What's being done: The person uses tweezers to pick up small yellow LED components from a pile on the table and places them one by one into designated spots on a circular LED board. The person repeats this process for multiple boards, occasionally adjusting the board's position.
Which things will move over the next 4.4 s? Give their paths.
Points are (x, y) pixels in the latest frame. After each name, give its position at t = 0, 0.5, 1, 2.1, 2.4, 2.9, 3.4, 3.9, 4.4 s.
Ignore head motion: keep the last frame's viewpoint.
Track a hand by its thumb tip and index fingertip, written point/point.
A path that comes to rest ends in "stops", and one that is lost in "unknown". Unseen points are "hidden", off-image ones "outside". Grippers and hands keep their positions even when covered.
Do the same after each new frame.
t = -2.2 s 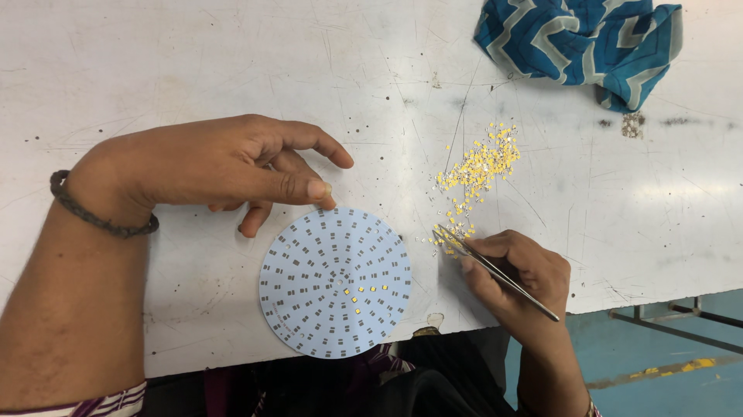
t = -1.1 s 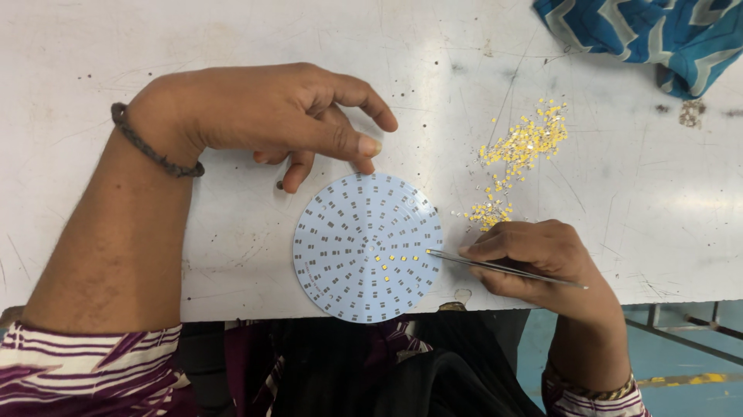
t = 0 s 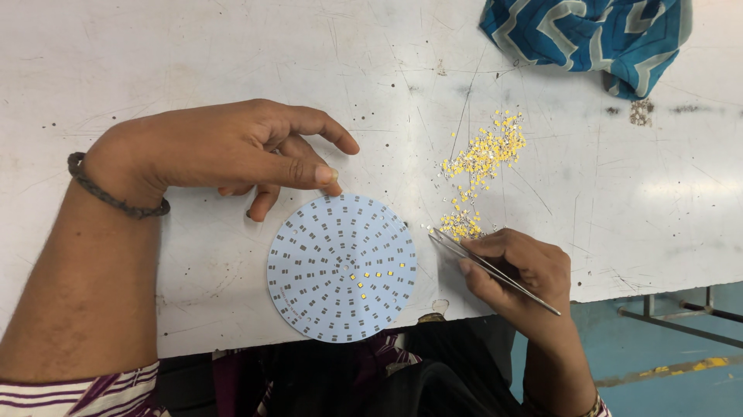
metal tweezers: (496, 272) (498, 282) (480, 309) (514, 303) (506, 300) (502, 299) (483, 307) (512, 296) (507, 293)
left hand: (340, 181)/(352, 147) (333, 180)/(350, 144) (329, 179)/(352, 145) (334, 176)/(349, 146) (331, 179)/(349, 148) (333, 179)/(348, 149) (321, 185)/(345, 150) (327, 180)/(351, 147) (332, 179)/(348, 145)
right hand: (463, 263)/(473, 251) (461, 277)/(469, 268) (440, 304)/(452, 291) (480, 281)/(490, 278) (473, 282)/(484, 274) (469, 280)/(482, 272) (447, 307)/(456, 298) (471, 289)/(482, 282) (469, 284)/(482, 274)

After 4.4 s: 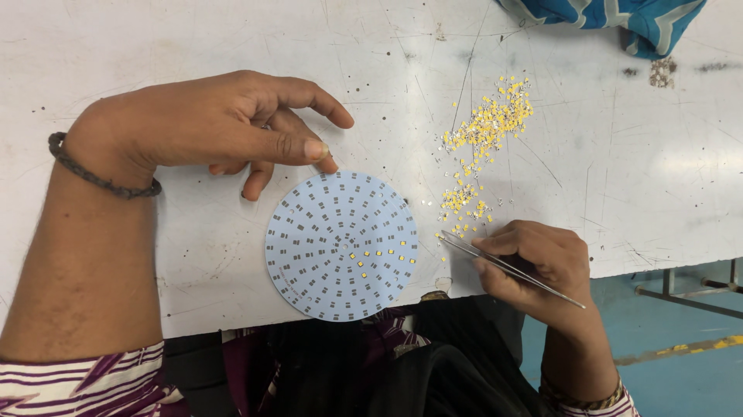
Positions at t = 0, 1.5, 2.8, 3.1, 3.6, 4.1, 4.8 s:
metal tweezers: (513, 270) (519, 269) (476, 317) (515, 299) (507, 305) (506, 305) (468, 316)
right hand: (474, 261)/(488, 251) (481, 265)/(492, 252) (442, 300)/(455, 293) (476, 283)/(490, 276) (473, 284)/(490, 279) (476, 284)/(493, 281) (433, 298)/(447, 292)

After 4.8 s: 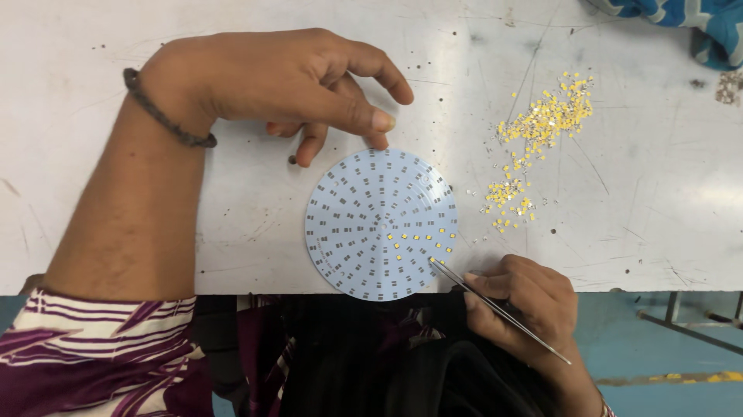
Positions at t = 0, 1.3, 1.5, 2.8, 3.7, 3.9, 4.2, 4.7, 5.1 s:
metal tweezers: (502, 312) (548, 287) (552, 287) (490, 302) (569, 294) (564, 291) (561, 289) (563, 291) (480, 311)
left hand: (377, 127)/(402, 93) (401, 126)/(408, 96) (396, 127)/(406, 96) (379, 124)/(400, 93) (405, 123)/(411, 90) (404, 124)/(408, 92) (402, 125)/(407, 92) (405, 125)/(412, 91) (383, 122)/(404, 93)
right hand: (466, 289)/(481, 285) (518, 257)/(534, 260) (518, 257)/(535, 259) (457, 282)/(474, 278) (538, 265)/(553, 263) (534, 264)/(550, 262) (529, 262)/(548, 260) (533, 265)/(549, 264) (453, 284)/(467, 280)

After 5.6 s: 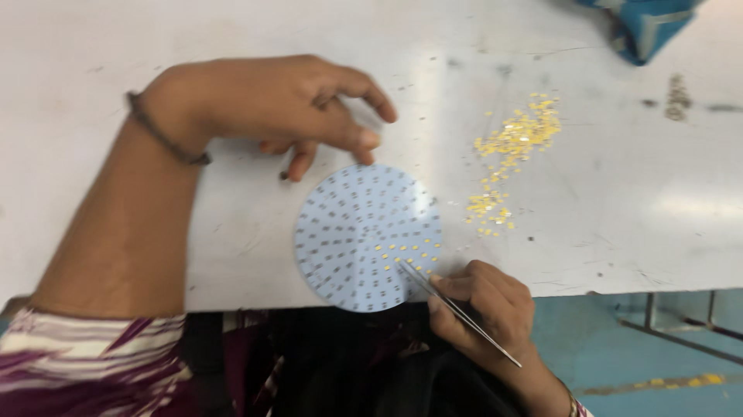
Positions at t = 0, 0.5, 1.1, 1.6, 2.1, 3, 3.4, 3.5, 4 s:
metal tweezers: (461, 313) (542, 290) (522, 293) (512, 314) (471, 330) (538, 298) (532, 292) (529, 292) (458, 326)
left hand: (368, 145)/(391, 115) (393, 141)/(398, 112) (392, 142)/(399, 115) (378, 141)/(397, 113) (378, 140)/(390, 111) (383, 137)/(396, 111) (394, 141)/(396, 112) (397, 140)/(398, 112) (371, 139)/(389, 113)
right hand: (435, 293)/(450, 285) (511, 264)/(529, 268) (491, 268)/(511, 269) (479, 286)/(494, 285) (441, 302)/(457, 301) (510, 268)/(527, 272) (503, 263)/(524, 268) (502, 264)/(522, 268) (431, 300)/(446, 295)

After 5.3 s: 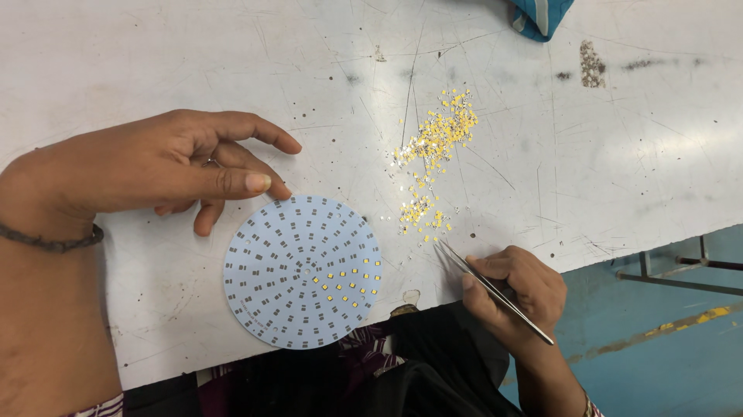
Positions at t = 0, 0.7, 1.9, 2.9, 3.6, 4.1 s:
metal tweezers: (496, 292) (487, 289) (440, 337) (488, 285) (492, 289) (422, 356)
left hand: (287, 185)/(292, 148) (284, 185)/(292, 149) (264, 187)/(288, 146) (289, 181)/(299, 144) (276, 187)/(299, 145) (263, 178)/(286, 144)
right hand: (464, 269)/(484, 270) (458, 270)/(474, 267) (407, 320)/(420, 314) (456, 265)/(474, 265) (457, 273)/(471, 270) (395, 329)/(409, 328)

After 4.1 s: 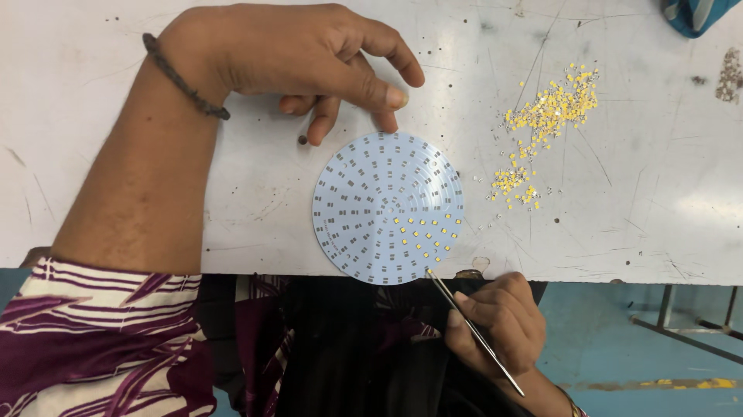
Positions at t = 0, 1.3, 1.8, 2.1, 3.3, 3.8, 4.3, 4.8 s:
metal tweezers: (476, 334) (476, 317) (558, 279) (551, 274) (549, 275) (479, 329) (463, 325) (563, 278)
round pale blue LED board: (388, 208) (388, 208) (397, 214) (403, 219) (403, 213) stops
left hand: (391, 105)/(407, 81) (392, 112)/(407, 83) (403, 117)/(422, 87) (414, 122)/(418, 89) (409, 119)/(416, 84) (391, 112)/(407, 80) (391, 114)/(409, 78) (411, 111)/(418, 72)
right hand: (452, 300)/(468, 303) (448, 287)/(469, 290) (527, 251)/(538, 249) (525, 248)/(542, 247) (515, 251)/(533, 245) (452, 297)/(470, 298) (440, 292)/(454, 295) (534, 248)/(549, 251)

